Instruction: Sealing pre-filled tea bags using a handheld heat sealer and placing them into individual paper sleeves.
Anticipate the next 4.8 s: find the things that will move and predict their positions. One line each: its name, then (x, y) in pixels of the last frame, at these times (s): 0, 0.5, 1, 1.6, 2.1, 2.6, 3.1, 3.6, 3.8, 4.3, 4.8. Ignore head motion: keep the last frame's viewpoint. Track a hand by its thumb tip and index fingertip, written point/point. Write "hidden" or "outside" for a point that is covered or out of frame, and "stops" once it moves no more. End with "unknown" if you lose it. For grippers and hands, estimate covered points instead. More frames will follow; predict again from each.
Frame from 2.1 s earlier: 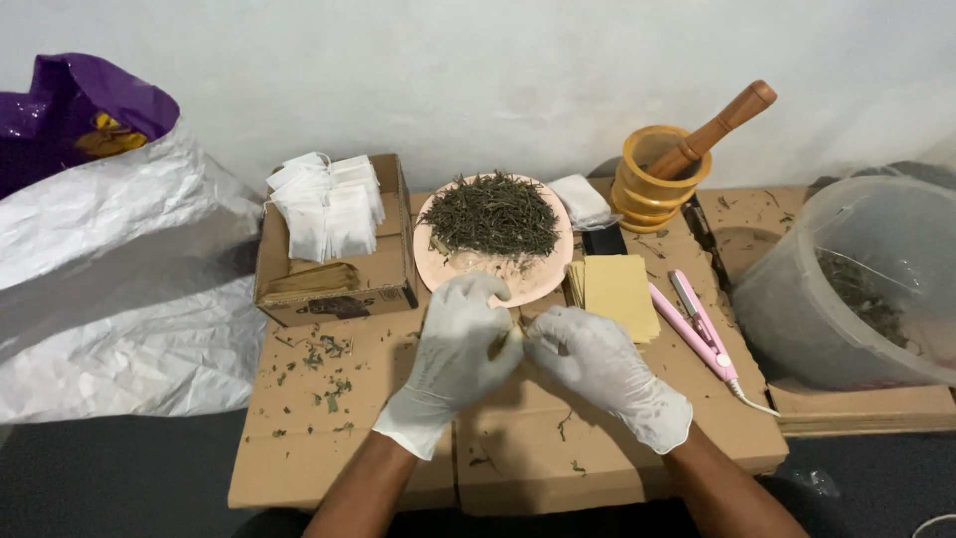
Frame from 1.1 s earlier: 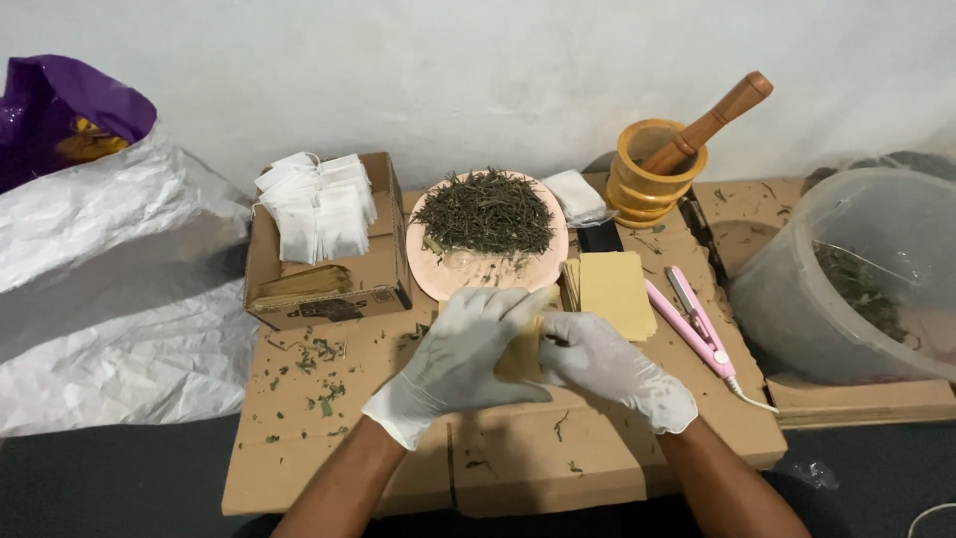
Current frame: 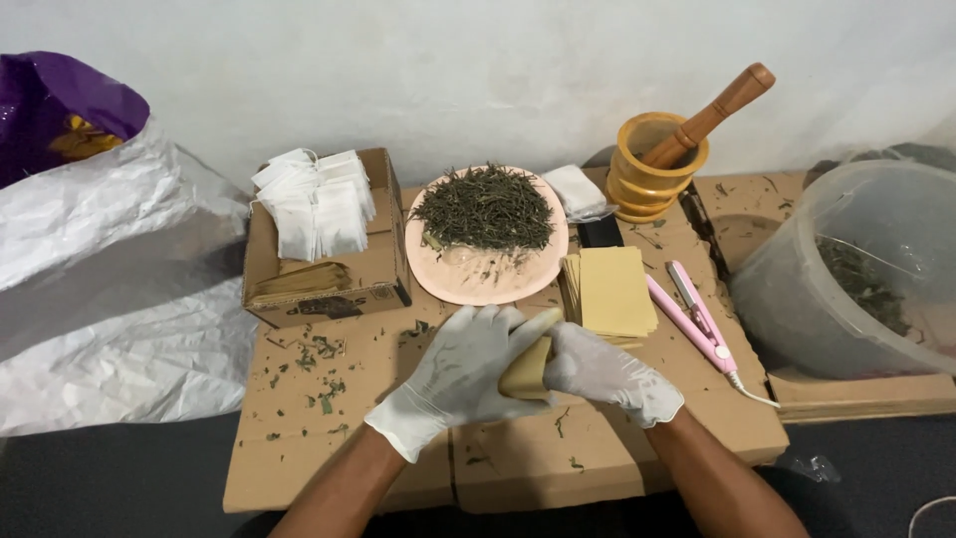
tan paper sleeve: (529, 363) (519, 356) (500, 346) (515, 348) (510, 338) (507, 336) (504, 332) (504, 337) (503, 338) stops
white tea bag: hidden hidden (552, 320) (539, 314) (531, 301) (523, 307) (524, 312) hidden hidden hidden hidden
left hand: (547, 407)/(561, 312) (546, 387)/(541, 309) (531, 385)/(506, 290) (555, 386)/(505, 279) (551, 368)/(498, 277) (541, 361)/(495, 281) (542, 348)/(494, 278) (525, 349)/(501, 293) (520, 352)/(503, 295) (516, 345)/(496, 301) (510, 349)/(501, 301)
right hand: (552, 382)/(533, 360) (530, 352)/(511, 332) (555, 299)/(548, 276) (531, 315)/(528, 286) (532, 303)/(524, 279) (536, 309)/(521, 294) (524, 325)/(525, 291) (525, 323)/(522, 319) (523, 331)/(520, 324) (515, 350)/(495, 340) (501, 360)/(496, 361)

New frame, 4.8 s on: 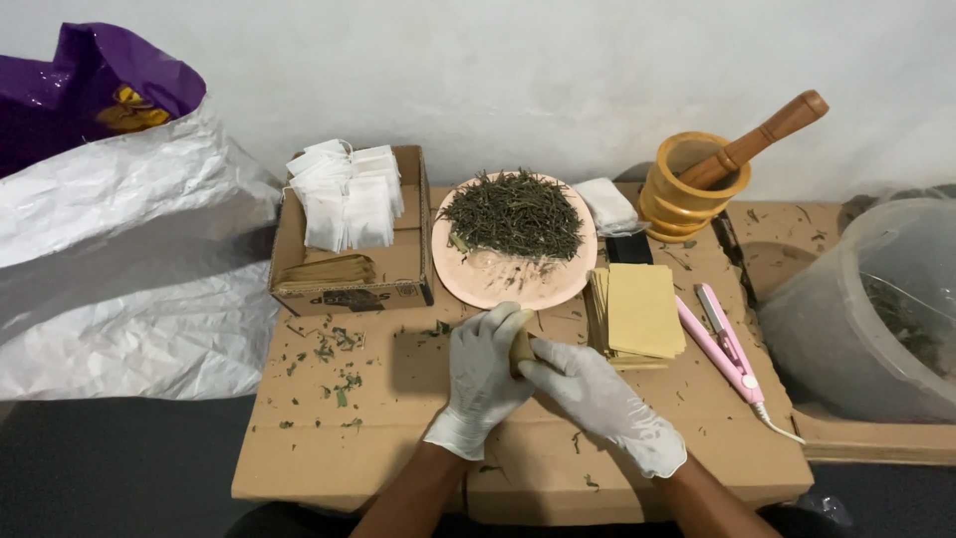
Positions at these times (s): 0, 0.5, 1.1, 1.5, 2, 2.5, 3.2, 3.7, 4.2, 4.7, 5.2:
tan paper sleeve: (523, 350) (525, 327) (525, 347) (531, 356) (530, 354) (504, 328) (539, 319) (539, 349) (534, 370) (531, 383) (545, 360)
left hand: (531, 357)/(528, 307) (501, 311)/(507, 339) (485, 333)/(516, 352) (498, 344)/(528, 334) (521, 360)/(546, 346) (481, 329)/(501, 314) (523, 332)/(541, 327) (528, 350)/(523, 349) (538, 348)/(529, 354) (537, 342)/(532, 348) (537, 359)/(537, 362)
right hand: (525, 367)/(518, 368) (556, 337)/(532, 327) (555, 365)/(551, 387) (548, 372)/(510, 352) (547, 369)/(509, 349) (571, 340)/(550, 312) (540, 336)/(523, 333) (517, 355)/(530, 366) (518, 357)/(553, 386) (536, 352)/(544, 368) (563, 333)/(567, 344)

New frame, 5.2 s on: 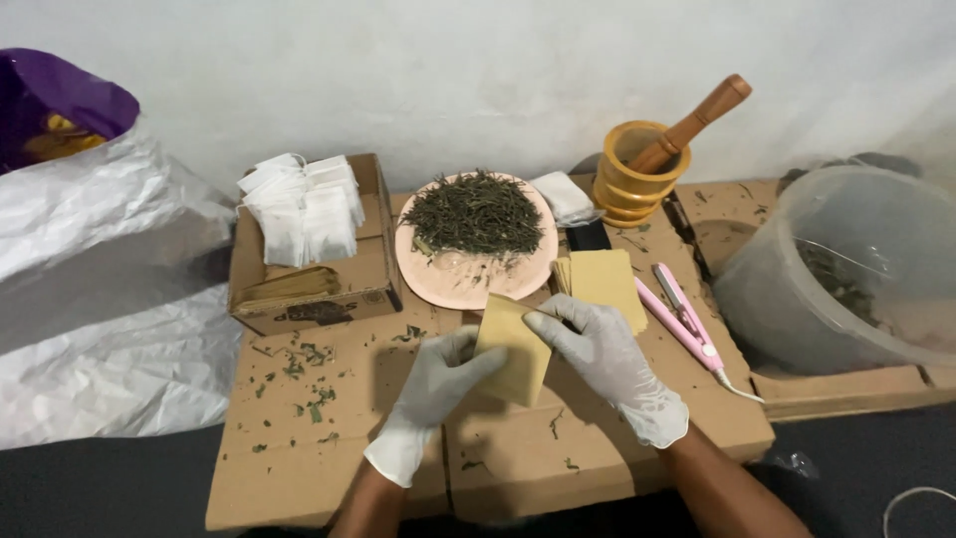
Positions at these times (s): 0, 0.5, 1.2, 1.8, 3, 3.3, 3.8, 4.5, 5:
tan paper sleeve: (512, 350) (489, 333) (480, 328) (494, 340) (493, 357) (494, 358) (491, 356) (467, 361) (470, 358)
pink handheld heat sealer: (683, 321) (687, 316) (701, 305) (587, 346) (529, 330) (530, 331) (524, 332) (507, 351) (509, 350)
left hand: (505, 349)/(506, 353) (481, 340)/(478, 346) (467, 331)/(458, 349) (481, 345)/(452, 370) (481, 346)/(488, 347) (480, 347)/(488, 346) (475, 347)/(488, 338) (467, 347)/(480, 329) (468, 342)/(478, 326)
right hand: (527, 321)/(532, 332) (659, 300)/(693, 278) (679, 309)/(704, 309) (572, 375)/(571, 326) (516, 344)/(510, 311) (515, 344)/(504, 313) (510, 344)/(502, 324) (499, 366)/(489, 335) (500, 368)/(495, 337)

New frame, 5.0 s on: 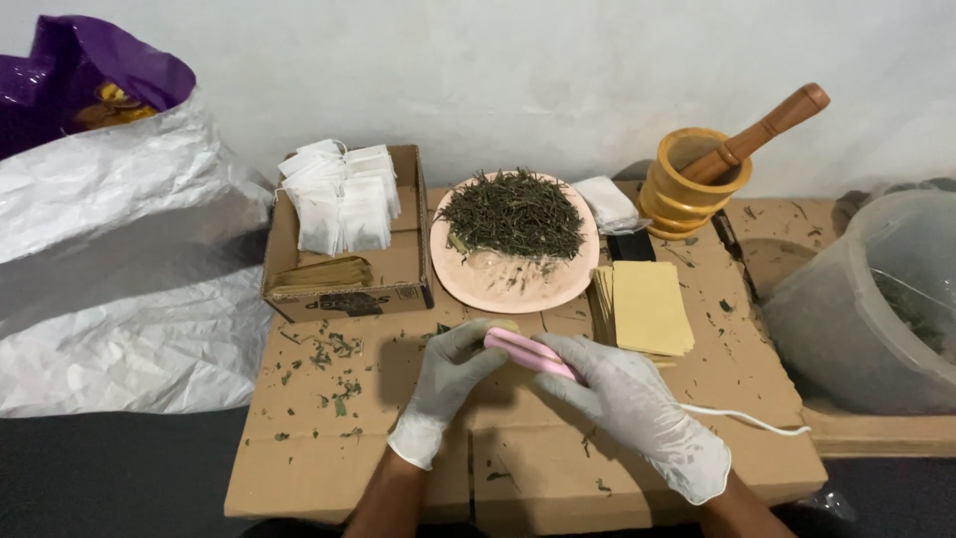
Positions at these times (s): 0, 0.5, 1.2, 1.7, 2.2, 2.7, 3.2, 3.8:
left hand: (507, 349)/(517, 332) (500, 353)/(506, 315) (494, 346)/(497, 317) (490, 349)/(495, 330) (495, 349)/(505, 347) stops
right hand: (538, 379)/(533, 345) (533, 372)/(532, 338) (543, 369)/(544, 334) (546, 358)/(530, 335) (540, 356)/(502, 327) (537, 358)/(508, 331) (538, 357)/(529, 369) (530, 366)/(516, 338)

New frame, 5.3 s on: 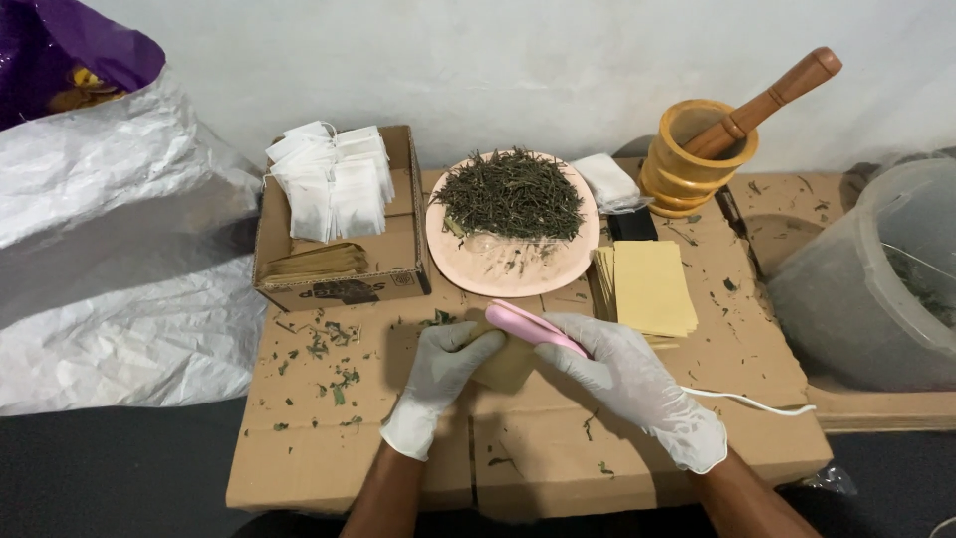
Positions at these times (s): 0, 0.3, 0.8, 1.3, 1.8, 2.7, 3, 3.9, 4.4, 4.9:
right hand: (524, 347)/(514, 317) (514, 346)/(505, 317) (536, 358)/(528, 324) (542, 361)/(527, 323) (537, 363)/(534, 331) (539, 366)/(534, 333) (540, 366)/(533, 333) (537, 361)/(528, 330) stops

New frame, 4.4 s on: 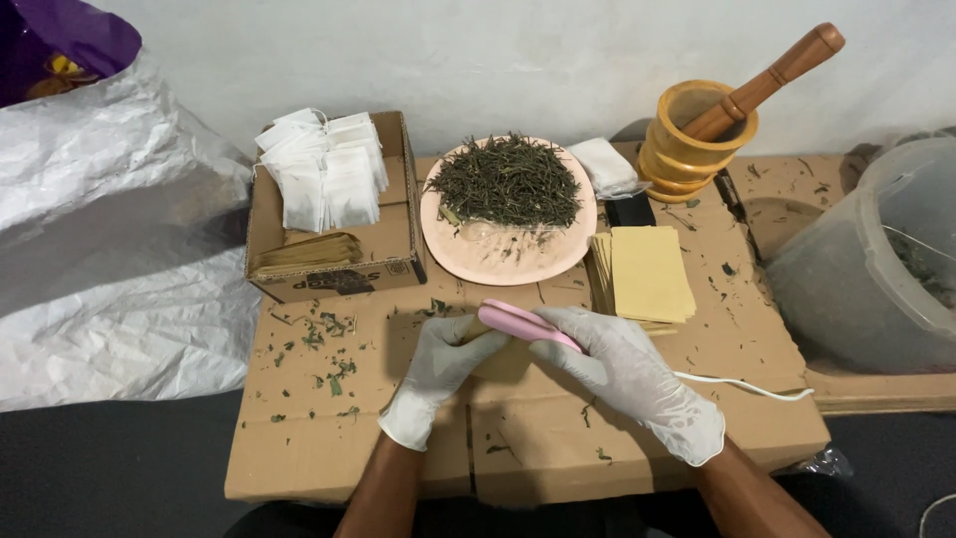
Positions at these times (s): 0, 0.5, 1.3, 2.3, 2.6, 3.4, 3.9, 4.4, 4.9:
tan paper sleeve: (502, 351) (502, 351) (506, 355) (503, 336) (497, 335) (480, 323) (472, 297) (471, 295) (499, 324)
pink handheld heat sealer: (547, 332) (546, 331) (550, 334) (674, 288) (747, 274) (730, 303) (730, 314) stops
left hand: (514, 333)/(515, 335) (515, 333)/(516, 334) (517, 336)/(519, 333) (507, 323)/(500, 339) (501, 321)/(490, 344) (481, 307)/(478, 328) (456, 284)/(476, 292) (456, 287)/(471, 278) (501, 333)/(504, 315)
right hand: (536, 348)/(526, 315) (536, 348)/(524, 313) (539, 350)/(527, 316) (656, 319)/(669, 244) (728, 283)/(750, 277) (706, 312)/(742, 300) (591, 320)/(585, 281) (517, 303)/(508, 300) (515, 317)/(516, 305)

